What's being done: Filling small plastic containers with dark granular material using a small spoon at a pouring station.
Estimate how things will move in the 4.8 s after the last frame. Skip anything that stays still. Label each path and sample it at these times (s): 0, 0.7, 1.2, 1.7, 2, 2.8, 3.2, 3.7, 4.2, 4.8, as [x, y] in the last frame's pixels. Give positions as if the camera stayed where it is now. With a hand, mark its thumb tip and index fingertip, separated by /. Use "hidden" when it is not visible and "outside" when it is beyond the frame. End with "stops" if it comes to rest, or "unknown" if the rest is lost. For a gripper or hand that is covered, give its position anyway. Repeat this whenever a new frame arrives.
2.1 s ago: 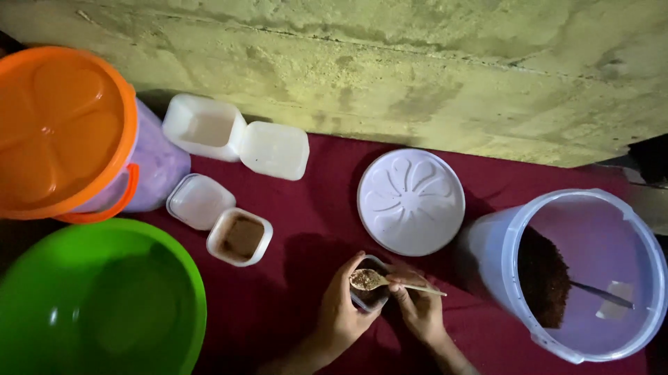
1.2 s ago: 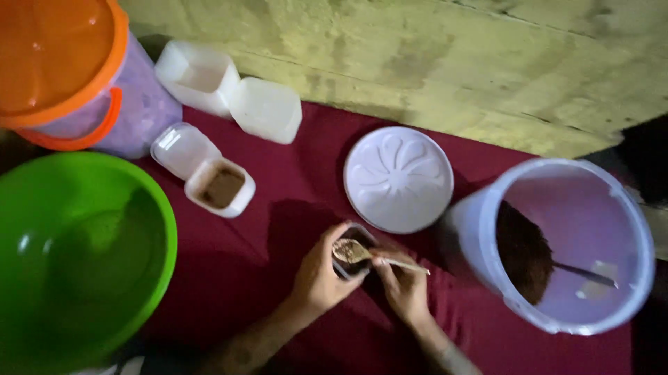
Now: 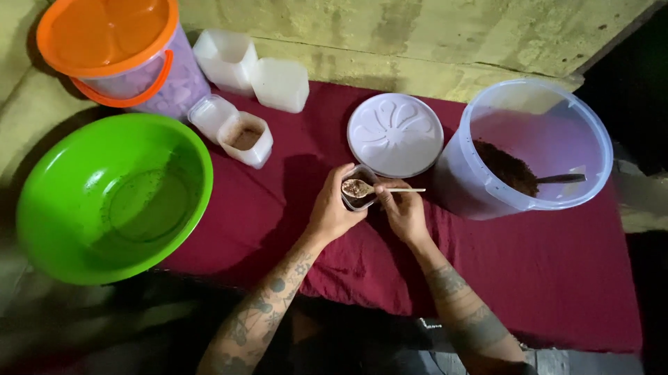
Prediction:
small clear square container of dark granules: [359, 189] [355, 188] [354, 188] [354, 193] [356, 189] [357, 185] [356, 186] [356, 184] [350, 178] [352, 179]
left hand: [366, 208]/[354, 165] [363, 203]/[347, 165] [362, 205]/[347, 165] [362, 209]/[346, 170] [365, 206]/[350, 166] [367, 202]/[349, 162] [367, 201]/[349, 162] [367, 200]/[347, 160] [358, 194]/[339, 155] [364, 195]/[341, 156]

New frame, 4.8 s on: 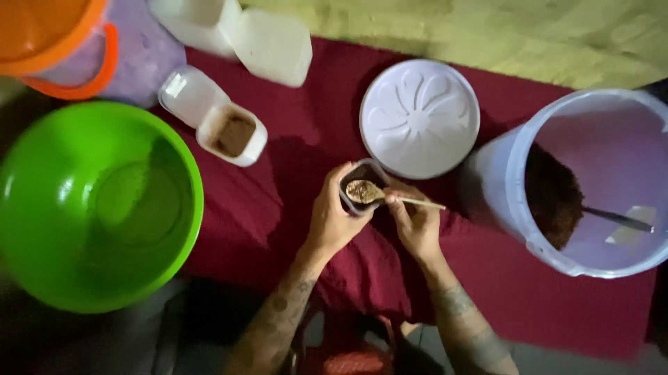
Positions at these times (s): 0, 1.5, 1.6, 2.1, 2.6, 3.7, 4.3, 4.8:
small clear square container of dark granules: [363, 189] [370, 188] [372, 192] [380, 205] [380, 202] [564, 290] [490, 328] [491, 329]
small pale spoon: [392, 197] [398, 193] [399, 200] [409, 207] [409, 209] [622, 234] [547, 212] [578, 222]
left hand: [376, 205]/[351, 161] [370, 206]/[360, 162] [374, 210]/[363, 166] [378, 222]/[370, 174] [371, 219]/[371, 172] [558, 327]/[572, 260] [482, 363]/[502, 304] [482, 366]/[504, 302]
right hand: [388, 195]/[387, 193] [394, 192]/[398, 187] [395, 198]/[401, 196] [409, 201]/[407, 201] [408, 205]/[408, 205] [603, 227]/[605, 224] [553, 215]/[536, 206] [568, 227]/[555, 212]

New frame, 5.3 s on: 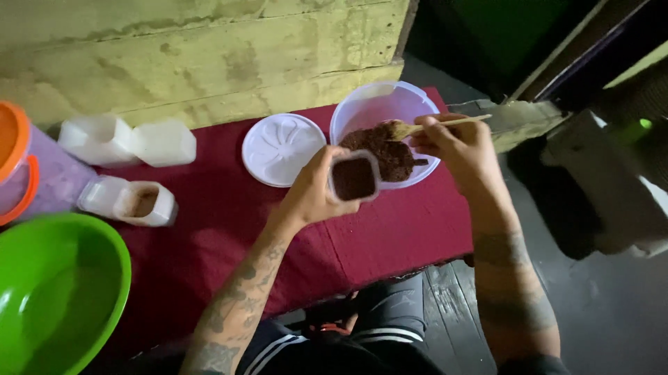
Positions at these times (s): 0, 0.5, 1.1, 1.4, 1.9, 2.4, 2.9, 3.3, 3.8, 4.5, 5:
small clear square container of dark granules: [354, 177] [355, 178] [282, 233] stops
small pale spoon: [433, 125] [410, 158] [311, 235] [308, 236] [306, 229] [306, 232] [301, 232] [302, 237] [302, 234] [300, 236] [301, 231]
left hand: [363, 206]/[347, 155] [371, 199]/[347, 155] [292, 254]/[265, 209] [291, 252]/[264, 210] [295, 252]/[265, 209] [294, 250]/[264, 211] [295, 248]/[259, 210] [292, 254]/[257, 207] [291, 253]/[260, 209] [294, 251]/[251, 206] [289, 255]/[253, 208]
right hand: [427, 120]/[423, 120] [408, 151]/[402, 151] [307, 239]/[305, 233] [305, 234]/[305, 236] [301, 228]/[301, 230] [303, 230]/[307, 232] [297, 231]/[297, 232] [298, 238]/[298, 237] [297, 235]/[300, 234] [296, 236]/[298, 239] [297, 230]/[295, 233]

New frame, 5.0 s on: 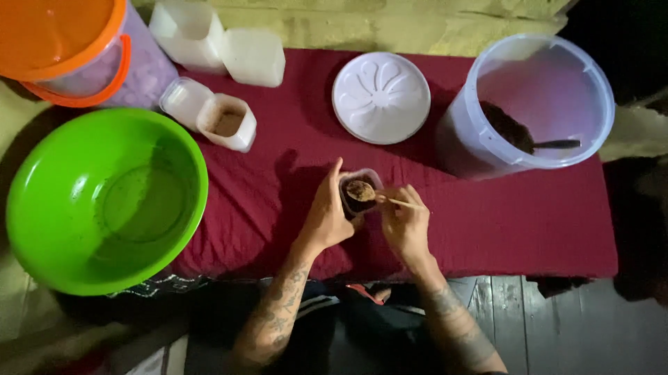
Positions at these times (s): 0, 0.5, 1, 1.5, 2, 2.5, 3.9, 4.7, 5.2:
small clear square container of dark granules: [361, 193] [361, 194] [360, 193] [362, 191] [364, 192] [393, 191] [468, 226] [467, 217] [478, 198]
small pale spoon: [383, 198] [387, 196] [378, 198] [376, 197] [389, 206] [544, 176] [514, 123] [518, 124] [565, 120]
left hand: [361, 219]/[340, 159] [360, 216]/[345, 160] [359, 220]/[349, 162] [364, 216]/[350, 164] [368, 215]/[357, 167] [418, 215]/[394, 170] [459, 267]/[482, 198] [465, 257]/[481, 187] [475, 237]/[489, 169]
right hand: [378, 195]/[377, 199] [379, 193]/[385, 201] [370, 196]/[373, 198] [369, 196]/[371, 194] [382, 204]/[382, 205] [541, 165]/[537, 165] [518, 124]/[509, 118] [513, 120]/[502, 119] [573, 109]/[557, 116]

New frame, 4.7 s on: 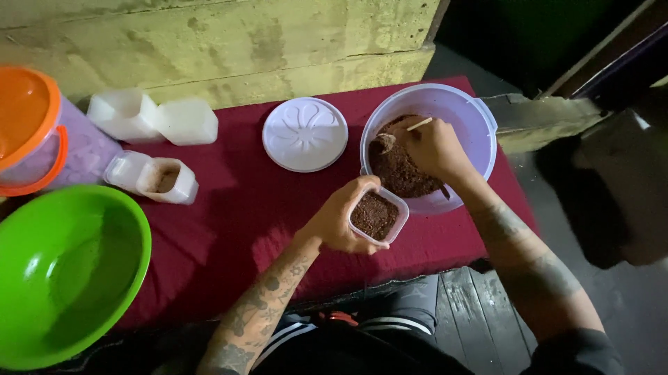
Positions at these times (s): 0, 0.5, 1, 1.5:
small clear square container of dark granules: [377, 216] [380, 198] [396, 174] [311, 229]
small pale spoon: [403, 132] [435, 122] [457, 131] [367, 208]
left hand: [384, 250]/[381, 188] [387, 231]/[382, 172] [412, 194]/[394, 135] [323, 252]/[303, 210]
right hand: [397, 130]/[391, 131] [434, 113]/[431, 120] [463, 119]/[452, 125] [367, 199]/[360, 200]

